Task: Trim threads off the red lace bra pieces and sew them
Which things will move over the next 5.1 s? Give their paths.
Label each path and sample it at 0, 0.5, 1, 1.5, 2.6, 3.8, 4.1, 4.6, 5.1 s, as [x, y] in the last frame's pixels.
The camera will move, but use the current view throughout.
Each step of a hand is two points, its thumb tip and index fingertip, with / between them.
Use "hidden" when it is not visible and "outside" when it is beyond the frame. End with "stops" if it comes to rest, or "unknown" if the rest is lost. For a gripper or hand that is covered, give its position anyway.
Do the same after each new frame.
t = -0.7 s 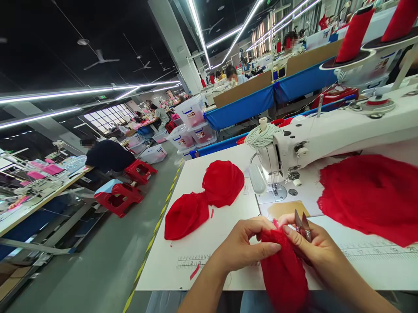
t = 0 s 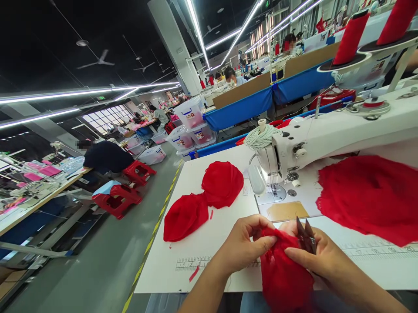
red lace bra piece: [285, 271] [290, 273] [290, 274] [291, 269] [297, 274] [283, 271] [282, 269] [276, 266] [251, 254]
metal thread snips: [307, 238] [312, 237] [309, 238] [322, 249] [329, 254] [317, 242] [315, 241] [305, 241] [299, 234]
left hand: [280, 242]/[276, 237] [279, 245]/[280, 240] [277, 238]/[278, 239] [278, 235]/[279, 239] [292, 237]/[284, 241] [282, 232]/[276, 239] [280, 228]/[276, 236] [275, 226]/[273, 232] [271, 227]/[271, 233]
right hand: [283, 243]/[288, 246] [285, 232]/[286, 241] [283, 235]/[283, 240] [294, 235]/[293, 238] [297, 239]/[293, 240] [288, 230]/[286, 239] [287, 231]/[282, 237] [279, 233]/[281, 238] [278, 229]/[278, 241]

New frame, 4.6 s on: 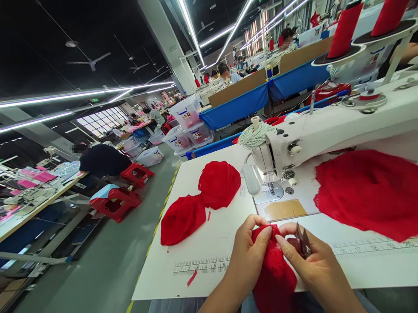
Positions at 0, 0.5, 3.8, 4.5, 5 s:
red lace bra piece: [274, 270] [248, 258] [236, 196] stops
metal thread snips: [303, 242] [296, 235] hidden [288, 217] [287, 216]
left hand: [272, 227]/[270, 234] [268, 229]/[268, 235] [266, 206]/[270, 196] stops

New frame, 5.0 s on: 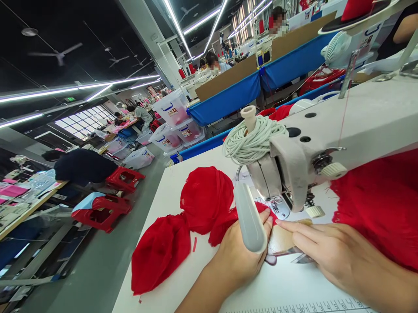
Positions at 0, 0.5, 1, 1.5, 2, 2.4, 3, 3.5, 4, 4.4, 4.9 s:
red lace bra piece: [226, 221] [225, 221] [225, 221] [226, 212] stops
metal thread snips: [304, 256] [303, 254] [302, 255] [297, 244] [297, 245] [296, 244] [294, 245] [295, 245] [305, 260] stops
left hand: [271, 238]/[277, 219] [271, 235]/[277, 216] [270, 237]/[276, 216] [266, 231]/[272, 211] [267, 232]/[272, 211] [265, 226]/[274, 206] [261, 221]/[274, 204] [261, 225]/[271, 207] [257, 221]/[273, 207] [257, 227]/[271, 213] [258, 220]/[271, 208]

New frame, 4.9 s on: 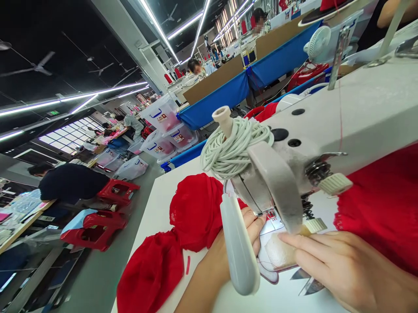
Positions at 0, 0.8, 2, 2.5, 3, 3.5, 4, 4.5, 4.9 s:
red lace bra piece: [216, 224] [217, 220] [223, 223] stops
metal thread snips: [310, 282] [308, 280] outside outside outside outside outside outside outside
white sewing machine lamp: [239, 244] [239, 244] [245, 241] [253, 243] stops
right hand: [316, 249]/[283, 255] [312, 251]/[286, 260] outside/[253, 296] outside [323, 292]/outside [321, 295]/outside [319, 286]/outside [321, 281]/[331, 312] [321, 280]/outside

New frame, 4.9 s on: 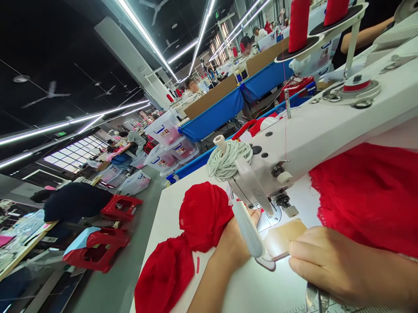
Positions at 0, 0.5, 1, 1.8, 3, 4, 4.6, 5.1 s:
red lace bra piece: [226, 221] [228, 220] [254, 279] outside outside outside outside outside
metal thread snips: [315, 297] [317, 302] [326, 310] [318, 275] [318, 286] [322, 257] [334, 254] [334, 254]
left hand: [257, 229]/[262, 211] [251, 231]/[259, 218] [236, 265]/[248, 254] outside/[273, 292] outside/[292, 306] outside/[282, 290] outside outside
right hand: [302, 255]/[312, 282] [301, 270]/[312, 288] [305, 282]/[315, 295] [289, 292]/[294, 300] [296, 303]/outside [327, 280]/[306, 251] [316, 305]/outside outside

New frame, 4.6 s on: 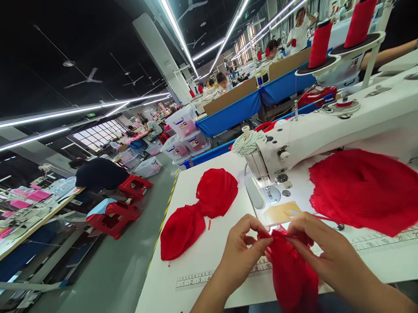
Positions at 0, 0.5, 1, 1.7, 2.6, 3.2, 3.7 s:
red lace bra piece: [292, 271] [289, 281] [292, 286] [296, 284] [297, 279] [293, 264] [290, 259]
left hand: [276, 239]/[267, 240] [267, 246]/[273, 256] [275, 250]/[284, 250] [286, 258]/[276, 255] [279, 246]/[270, 250] [274, 239]/[265, 237] [277, 232]/[266, 235]
right hand: [291, 234]/[289, 241] [296, 255]/[287, 263] [292, 251]/[296, 265] [282, 245]/[292, 260] [282, 241]/[289, 253] [275, 230]/[277, 243] [272, 230]/[274, 241]

